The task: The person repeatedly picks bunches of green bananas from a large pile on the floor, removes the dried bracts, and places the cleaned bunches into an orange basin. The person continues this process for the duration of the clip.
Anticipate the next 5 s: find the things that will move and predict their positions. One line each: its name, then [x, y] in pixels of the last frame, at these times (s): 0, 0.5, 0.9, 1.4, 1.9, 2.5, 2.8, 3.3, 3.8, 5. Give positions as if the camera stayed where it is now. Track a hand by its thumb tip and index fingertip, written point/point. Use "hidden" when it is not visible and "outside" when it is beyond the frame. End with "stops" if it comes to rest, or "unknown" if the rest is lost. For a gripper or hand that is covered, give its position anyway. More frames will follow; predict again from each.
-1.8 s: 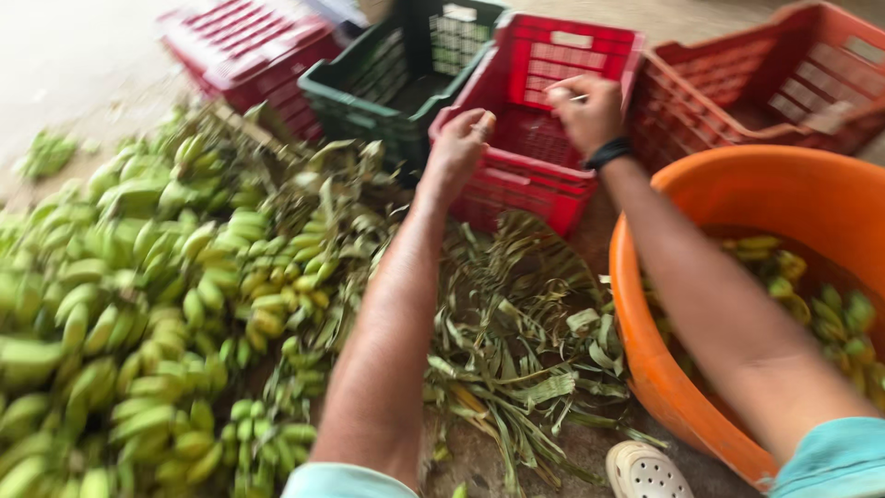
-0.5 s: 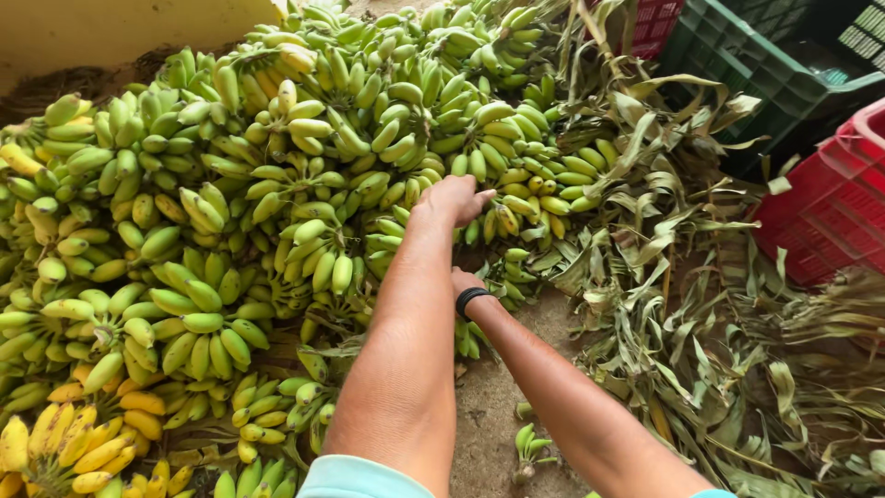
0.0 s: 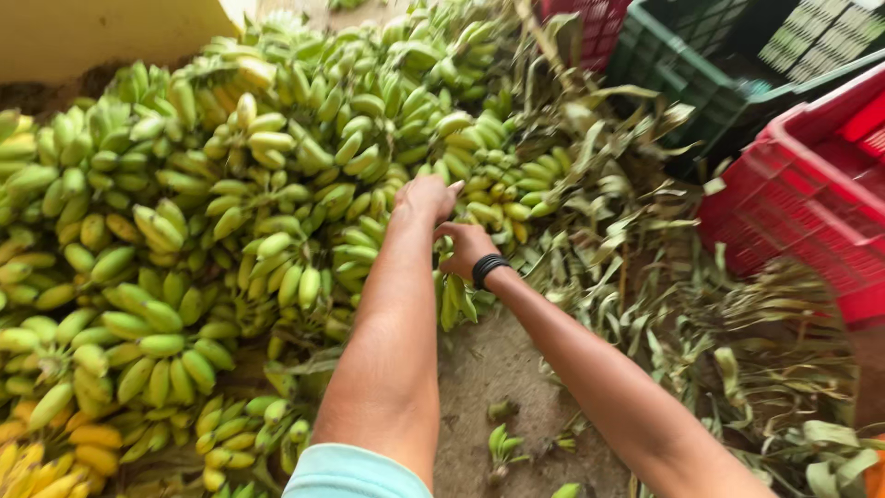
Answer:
small green banana bunch: [455, 293] [691, 173] outside outside outside outside stops
small green banana bunch: hidden hidden hidden hidden hidden hidden hidden [409, 350] hidden outside
left hand: [462, 183]/[439, 194] [668, 135]/[641, 157] outside outside outside [699, 134]/[685, 154] [498, 138]/[502, 155] [394, 185]/[401, 192] [407, 190]/[411, 197] outside
right hand: [442, 265]/[435, 236] [715, 138]/[739, 107] outside outside outside outside [559, 165]/[540, 165] [421, 339]/[405, 311] [401, 372]/[400, 354] outside

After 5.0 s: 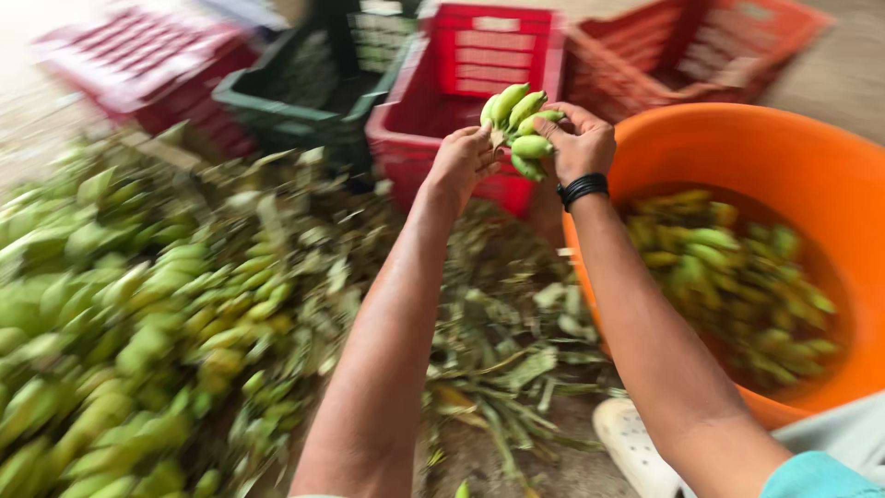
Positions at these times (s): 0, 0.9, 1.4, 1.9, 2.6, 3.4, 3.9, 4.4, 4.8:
small green banana bunch: [520, 127] [781, 200] stops
fan-shaped green banana bunch: outside outside outside outside [124, 451] [48, 463] [236, 292] [569, 183] [722, 229]
left hand: [489, 122]/[498, 128] [448, 149]/[454, 158] [198, 242]/[187, 248] [115, 443]/[48, 443] [123, 466]/[110, 449] [53, 456]/[19, 455] [184, 273]/[189, 266] [383, 230]/[376, 224] [549, 154]/[561, 137]
right hand: [537, 121]/[546, 110] [738, 118]/[734, 113] [311, 192]/[300, 188] [221, 367]/[210, 368] [199, 428]/[193, 427] [121, 425]/[133, 412] [261, 274]/[267, 266] [596, 173]/[609, 155] [743, 226]/[761, 223]

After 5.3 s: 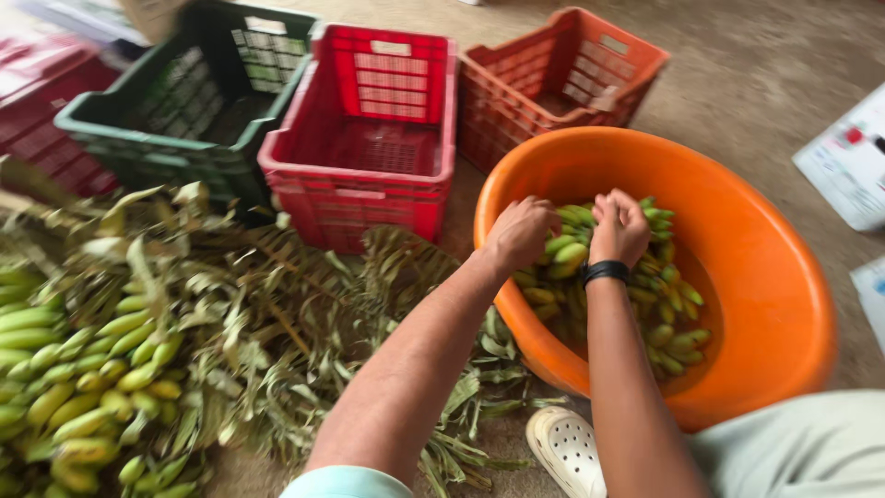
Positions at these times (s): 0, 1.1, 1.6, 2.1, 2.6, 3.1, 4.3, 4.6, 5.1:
green banana cluster: outside outside outside outside [431, 151] [650, 236] hidden hidden hidden
spotted yellow-green banana bunch: [86, 434] [86, 434] [86, 434] [86, 434] [86, 434] [86, 434] [86, 434] [86, 434] [62, 379]
left hand: [541, 235]/[552, 231] outside outside outside [392, 144]/[395, 148] [624, 259]/[618, 224] outside outside [15, 388]/[10, 410]
right hand: [613, 193]/[610, 188] outside outside [67, 388]/[76, 363] [475, 140]/[484, 136] [674, 232]/[697, 234] [200, 316]/[197, 314] [67, 380]/[58, 373] [151, 409]/[137, 426]

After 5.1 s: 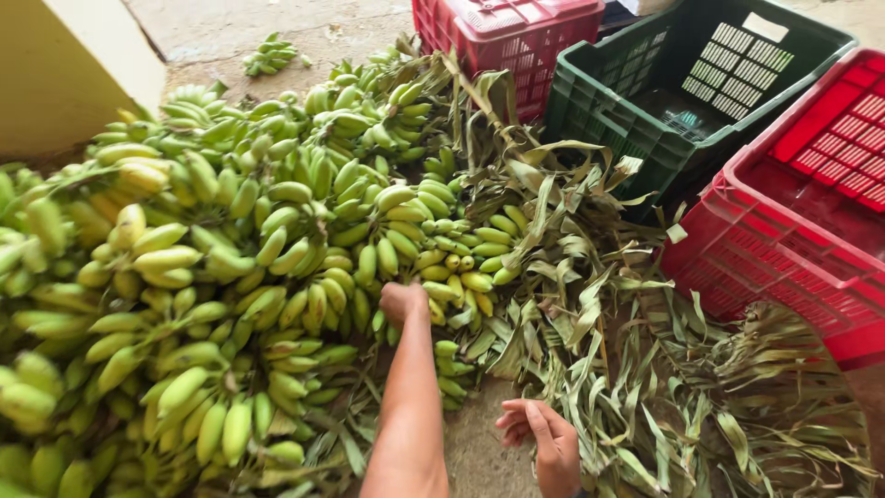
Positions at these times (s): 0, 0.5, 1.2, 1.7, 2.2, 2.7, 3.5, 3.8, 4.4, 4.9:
spotted yellow-green banana bunch: [438, 288] [430, 296] [396, 370] [399, 323] [583, 285] outside outside stops
plump green banana bunch: [389, 231] [389, 231] [397, 253] [424, 264] [725, 281] outside hidden hidden hidden hidden
yellow and green banana bunch: [470, 271] [470, 271] [470, 271] [470, 271] [470, 271] [470, 271] [470, 271] [470, 271] [470, 271] [450, 271]
left hand: [419, 277]/[406, 288] [409, 292]/[394, 297] [382, 356]/[361, 355] [377, 316]/[360, 312] [561, 270]/[552, 268] outside outside outside [394, 386]/[377, 369] [469, 280]/[437, 285]
right hand: [533, 401]/[506, 400] [496, 232]/[497, 222] [402, 250]/[387, 247] [431, 252]/[426, 250] [725, 251]/[726, 241] outside outside outside [624, 352]/[656, 355] [599, 385]/[629, 386]

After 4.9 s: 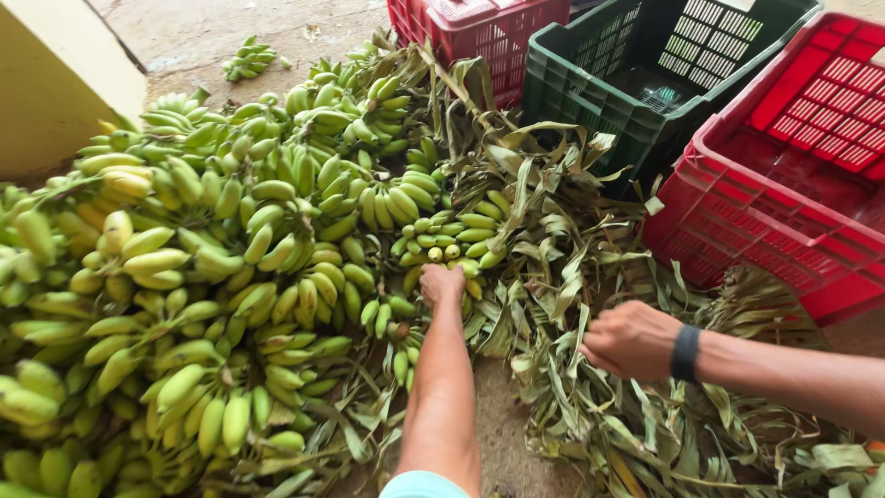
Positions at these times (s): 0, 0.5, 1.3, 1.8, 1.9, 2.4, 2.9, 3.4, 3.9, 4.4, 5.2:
yellow and green banana bunch: [442, 256] [442, 258] [468, 300] [664, 269] [782, 247] outside outside stops
small bright green banana bunch: [408, 360] [408, 360] [408, 360] [408, 360] [408, 360] [408, 360] [408, 360] [408, 360] [408, 360] [421, 368] [423, 342]
left hand: [461, 264]/[431, 270] [449, 265]/[436, 274] [440, 311]/[443, 291] [603, 284]/[624, 255] [707, 261]/[721, 224] [783, 319]/[770, 279] [666, 312]/[670, 301] [473, 268]/[459, 256] [346, 346]/[337, 335] [355, 347]/[352, 342] [377, 308]/[369, 310]
right hand: [583, 350]/[611, 350] [620, 368]/[649, 369] [491, 263]/[484, 254] [643, 237]/[622, 242] [744, 207]/[719, 209] outside outside [836, 201]/[859, 207] [451, 338]/[443, 321] [421, 384]/[433, 345] [432, 337]/[424, 323]

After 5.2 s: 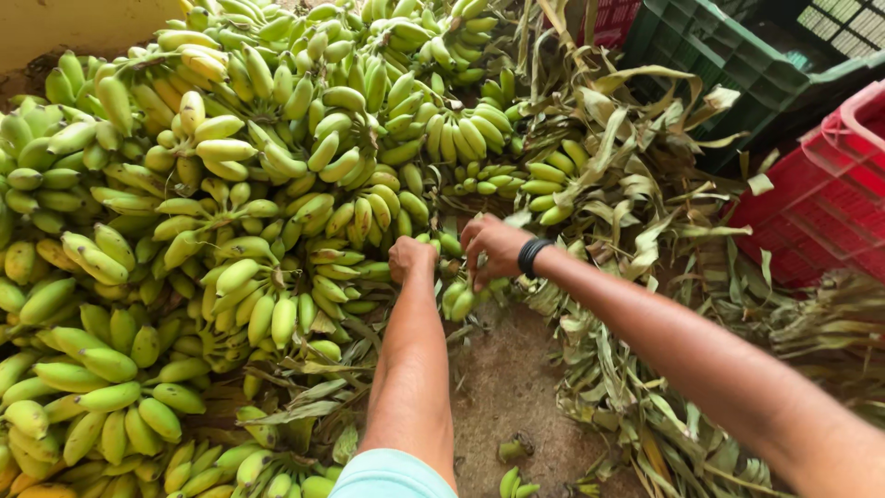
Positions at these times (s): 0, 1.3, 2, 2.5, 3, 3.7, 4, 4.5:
small bright green banana bunch: [470, 292] [617, 298] outside outside hidden hidden hidden hidden
small stubby green banana bunch: [441, 249] [444, 251] outside outside hidden hidden hidden hidden
left hand: [426, 248]/[417, 248] [432, 237]/[420, 241] outside outside outside [302, 310]/[290, 306] [211, 311]/[189, 315] [187, 336]/[224, 359]
right hand: [480, 289]/[474, 273] [630, 307]/[639, 294] outside outside outside [599, 303]/[597, 288] [522, 412]/[502, 396] [276, 341]/[292, 316]

